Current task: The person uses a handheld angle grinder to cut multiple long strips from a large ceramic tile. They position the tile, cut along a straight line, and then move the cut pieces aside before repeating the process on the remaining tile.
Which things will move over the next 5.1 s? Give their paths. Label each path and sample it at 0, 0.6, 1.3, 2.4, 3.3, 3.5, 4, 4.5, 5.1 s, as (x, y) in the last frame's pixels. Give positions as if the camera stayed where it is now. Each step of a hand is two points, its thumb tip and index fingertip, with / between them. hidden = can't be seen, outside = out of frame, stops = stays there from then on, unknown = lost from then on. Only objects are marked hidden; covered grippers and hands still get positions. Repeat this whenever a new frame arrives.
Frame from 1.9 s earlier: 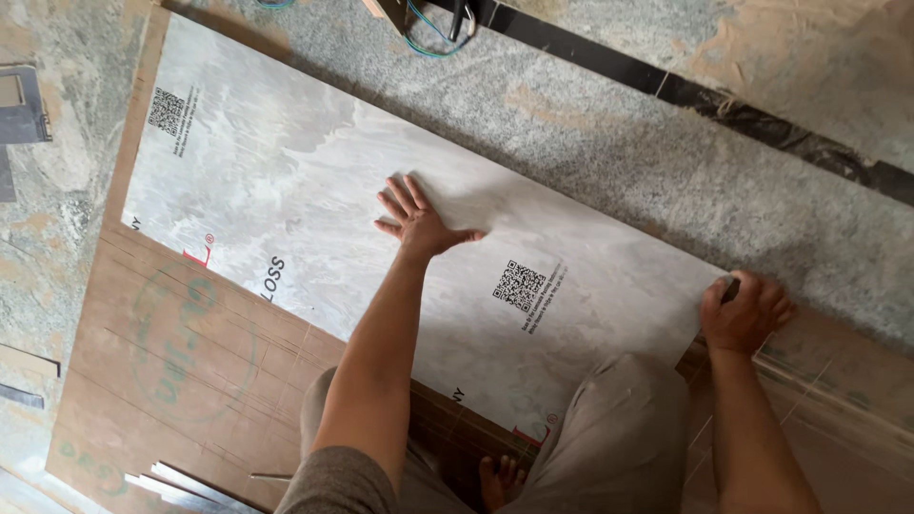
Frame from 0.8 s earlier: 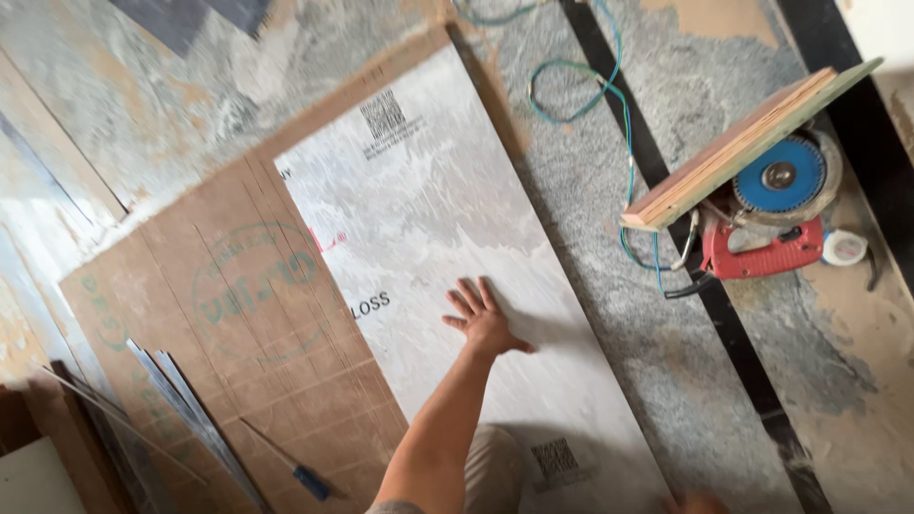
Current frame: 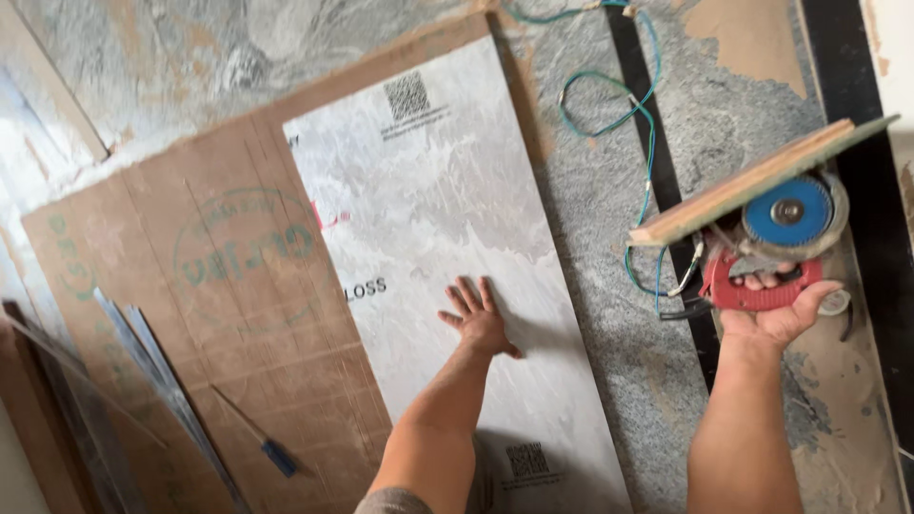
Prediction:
red handheld cutter with blue blade and guide plate: (771, 231) outside outside outside (651, 431) (638, 405) (617, 330) (599, 263) (574, 181)
left hand: (522, 358)/(476, 276) (525, 372)/(470, 297) (535, 457)/(486, 379) (539, 464)/(491, 381) (546, 465)/(498, 383) (549, 467)/(500, 385) (550, 471)/(508, 387) (528, 373)/(493, 290) (505, 295)/(459, 206)
right hand: (851, 281)/(791, 275) outside outside outside (652, 440)/(661, 443) (643, 404)/(652, 408) (624, 319)/(629, 326) (604, 252)/(612, 262) (577, 171)/(587, 185)

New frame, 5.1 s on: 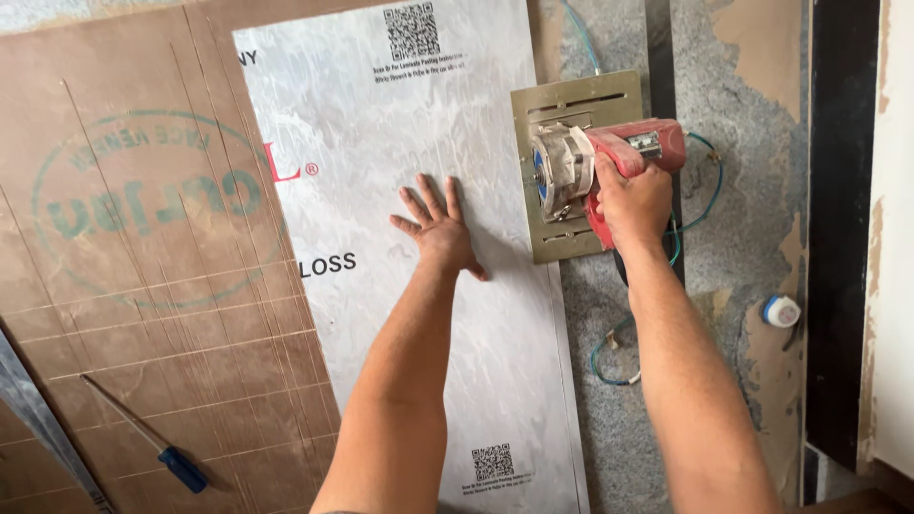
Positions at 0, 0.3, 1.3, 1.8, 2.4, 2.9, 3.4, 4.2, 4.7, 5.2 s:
red handheld cutter with blue blade and guide plate: (591, 166) (584, 98) outside (757, 123) (747, 382) (746, 400) stops
long narrow white marbled tile strip: hidden hidden (533, 268) (533, 268) (533, 268) (533, 268) (549, 285) (324, 295) (238, 430) (219, 473)
left hand: (485, 282)/(444, 176) (484, 284)/(444, 181) (481, 287)/(439, 188) (473, 288)/(423, 187) (467, 271)/(421, 165) (455, 384)/(438, 336) outside/(303, 502) outside outside outside
right hand: (599, 155)/(602, 172) (590, 81)/(593, 111) outside (801, 189)/(778, 152) (759, 442)/(730, 412) (754, 421)/(743, 396) (569, 506)/(595, 484) outside outside outside

